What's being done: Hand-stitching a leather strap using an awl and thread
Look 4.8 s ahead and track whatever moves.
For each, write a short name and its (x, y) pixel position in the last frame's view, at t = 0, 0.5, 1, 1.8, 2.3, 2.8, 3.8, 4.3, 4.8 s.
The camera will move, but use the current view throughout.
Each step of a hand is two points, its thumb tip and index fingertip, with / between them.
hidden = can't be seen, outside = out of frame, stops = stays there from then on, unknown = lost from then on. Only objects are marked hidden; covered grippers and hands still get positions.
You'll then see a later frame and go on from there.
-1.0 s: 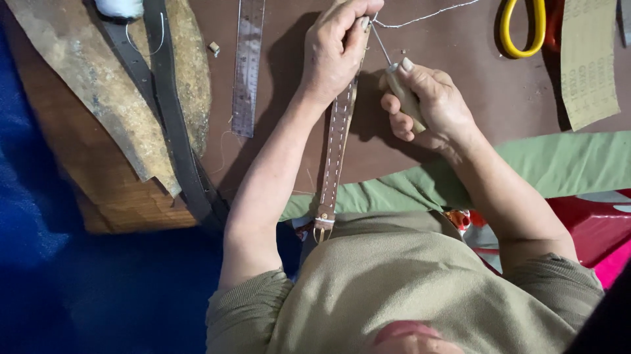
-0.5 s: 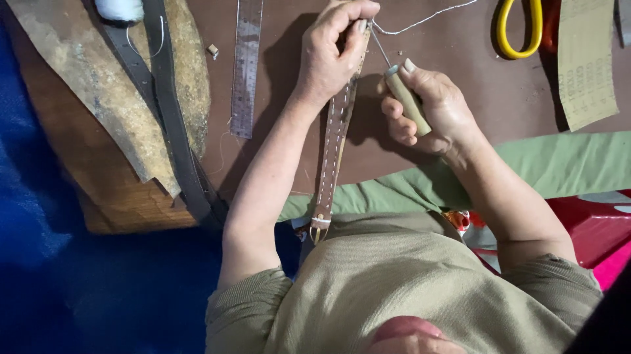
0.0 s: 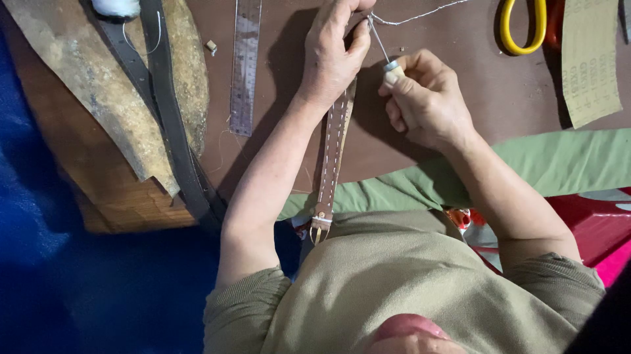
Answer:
brown stitched leather strap with buckle: (336, 126) (333, 130) (337, 124) (345, 115) (353, 110) (348, 109) (352, 114) (352, 116) (356, 111)
wooden-handled awl: (396, 79) (397, 88) (412, 55) (404, 93) (469, 49) (456, 63) (429, 94) stops
white stitching thread: (416, 17) (416, 17) (416, 17) (372, 26) (375, 15) (366, 5) (430, 35) hidden hidden
left hand: (361, 22)/(368, 7) (359, 22)/(371, 10) (356, 14)/(358, 11) (334, 3)/(333, 19) (349, 3)/(344, 5) (348, 6)/(343, 6) (344, 3)/(332, 29) (354, 16)/(354, 15) (360, 13)/(363, 1)
right hand: (388, 74)/(396, 75) (400, 74)/(379, 87) (410, 56)/(409, 51) (402, 98)/(399, 96) (460, 65)/(479, 41) (367, 28)/(376, 36) (599, 103)/(562, 80) unknown

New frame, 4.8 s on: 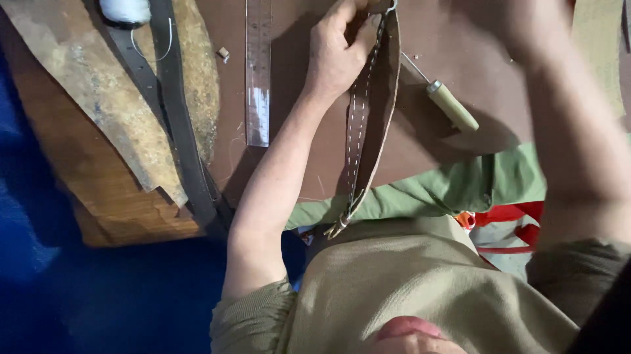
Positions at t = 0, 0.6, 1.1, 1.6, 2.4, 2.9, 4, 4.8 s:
brown stitched leather strap with buckle: (369, 116) (373, 126) (365, 129) (366, 130) (375, 129) stops
wooden-handled awl: (445, 98) (457, 78) (466, 60) (475, 73) (470, 83) (474, 82) (468, 69) (467, 70)
white stitching thread: hidden (396, 18) (409, 24) (409, 30) (419, 34) stops
left hand: (375, 19)/(378, 8) (384, 29)/(385, 9) (392, 33)/(379, 9) (398, 37)/(387, 13) (404, 36)/(404, 30) (408, 34)/(402, 43) (406, 34)/(397, 45) (407, 35)/(396, 46)

